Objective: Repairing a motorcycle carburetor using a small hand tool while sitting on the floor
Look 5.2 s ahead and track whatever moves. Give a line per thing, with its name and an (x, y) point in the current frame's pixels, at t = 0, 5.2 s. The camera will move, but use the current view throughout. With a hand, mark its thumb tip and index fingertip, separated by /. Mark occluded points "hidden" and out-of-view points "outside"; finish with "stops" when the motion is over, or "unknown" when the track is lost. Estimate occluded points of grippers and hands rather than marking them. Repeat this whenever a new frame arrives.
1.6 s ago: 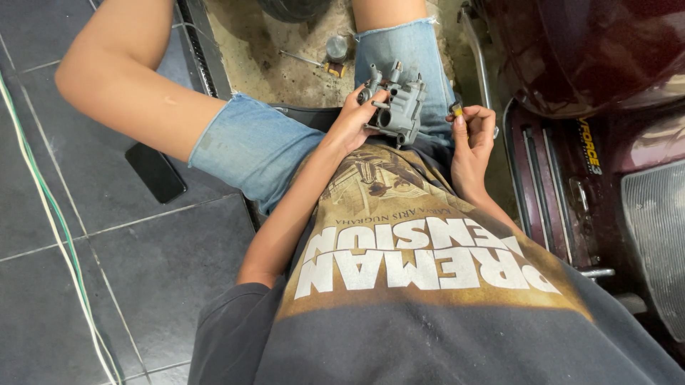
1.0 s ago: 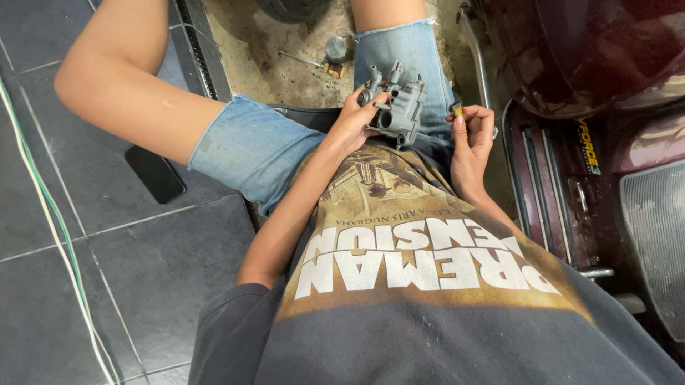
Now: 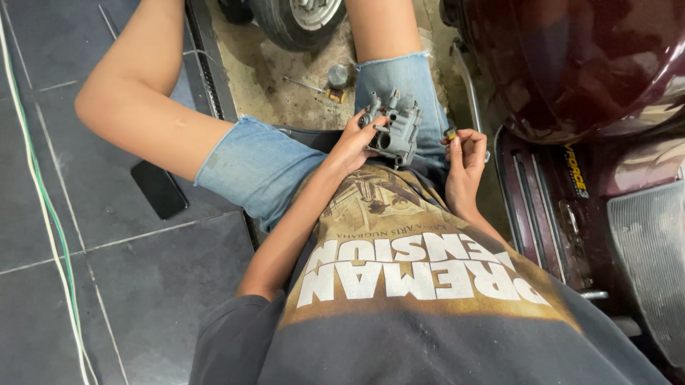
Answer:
left hand: (386, 117)/(381, 112) (377, 110)/(392, 124)

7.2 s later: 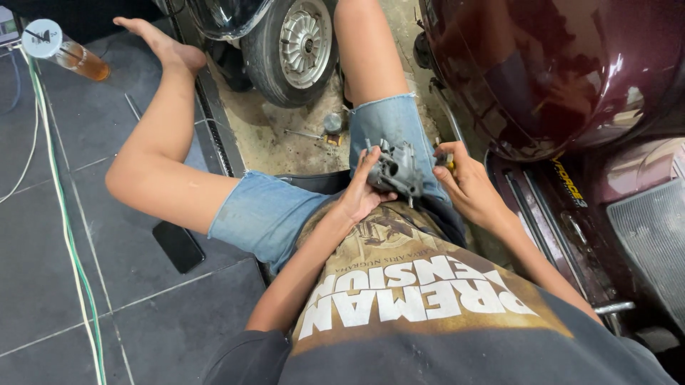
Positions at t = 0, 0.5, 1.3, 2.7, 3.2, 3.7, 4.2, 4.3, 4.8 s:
small yellow-handled brush: (448, 163) (445, 175) (453, 168) (447, 173) (471, 155) (437, 180) (439, 173) (440, 174) (427, 188)
left hand: (381, 149)/(374, 149) (388, 150)/(384, 148) (391, 156)/(382, 165) stops
right hand: (433, 168)/(435, 156) (418, 194)/(420, 183) (414, 181)/(419, 194) (410, 181)/(417, 195) (421, 173)/(431, 177) (408, 193)/(413, 198) (408, 186)/(411, 192) (407, 188)/(411, 195) (402, 199)/(405, 198)

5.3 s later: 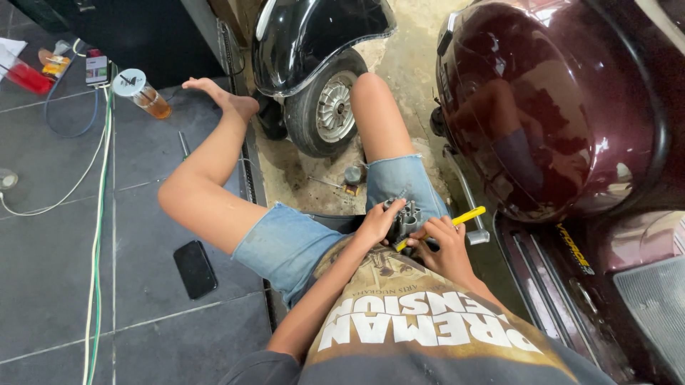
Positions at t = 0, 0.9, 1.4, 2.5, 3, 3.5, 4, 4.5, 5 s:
small yellow-handled brush: (439, 230) (437, 225) (440, 218) (451, 215) (446, 223) (455, 212) (446, 216) (451, 220) (457, 215)
right hand: (406, 241)/(416, 239) (408, 238)/(421, 233) (408, 231)/(420, 230) (421, 226)/(434, 226) (415, 236)/(427, 234) (421, 225)/(432, 226) (415, 227)/(426, 229) (419, 232)/(430, 233) (424, 227)/(434, 228)

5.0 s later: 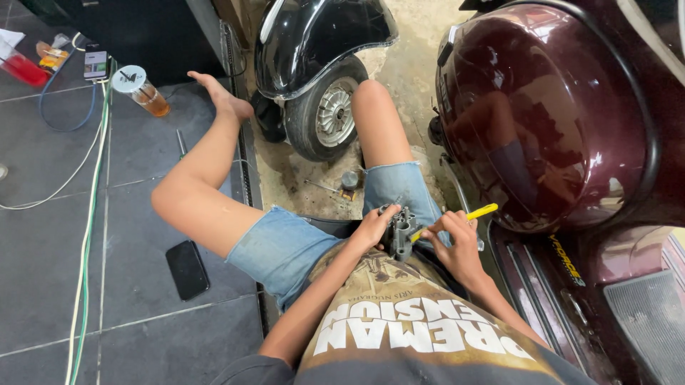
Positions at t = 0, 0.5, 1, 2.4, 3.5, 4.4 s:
small yellow-handled brush: (453, 222) (446, 218) (439, 231) (441, 220) (446, 222) (434, 222)
right hand: (419, 233)/(430, 235) (416, 230)/(426, 232) (409, 241)/(419, 242) (412, 232)/(422, 233) (415, 233)/(425, 234) (404, 235)/(413, 235)

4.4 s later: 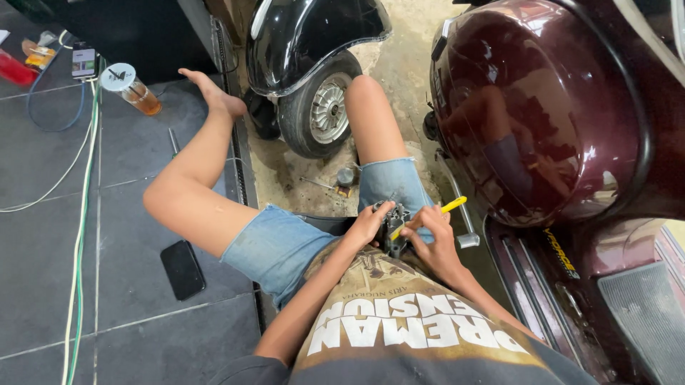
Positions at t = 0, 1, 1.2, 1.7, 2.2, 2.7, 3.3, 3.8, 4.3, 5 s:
small yellow-handled brush: (428, 218) (441, 222) (432, 221) (431, 234) (436, 223) (433, 220) (434, 230) (436, 220) (422, 230) (430, 222)
right hand: (399, 232)/(407, 232) (412, 232)/(421, 233) (404, 233)/(414, 233) (403, 243)/(413, 242) (408, 231)/(417, 232) (404, 231)/(414, 232) (404, 239)/(413, 239) (405, 229)/(415, 230) (395, 239)/(405, 238) (400, 232)/(410, 233)

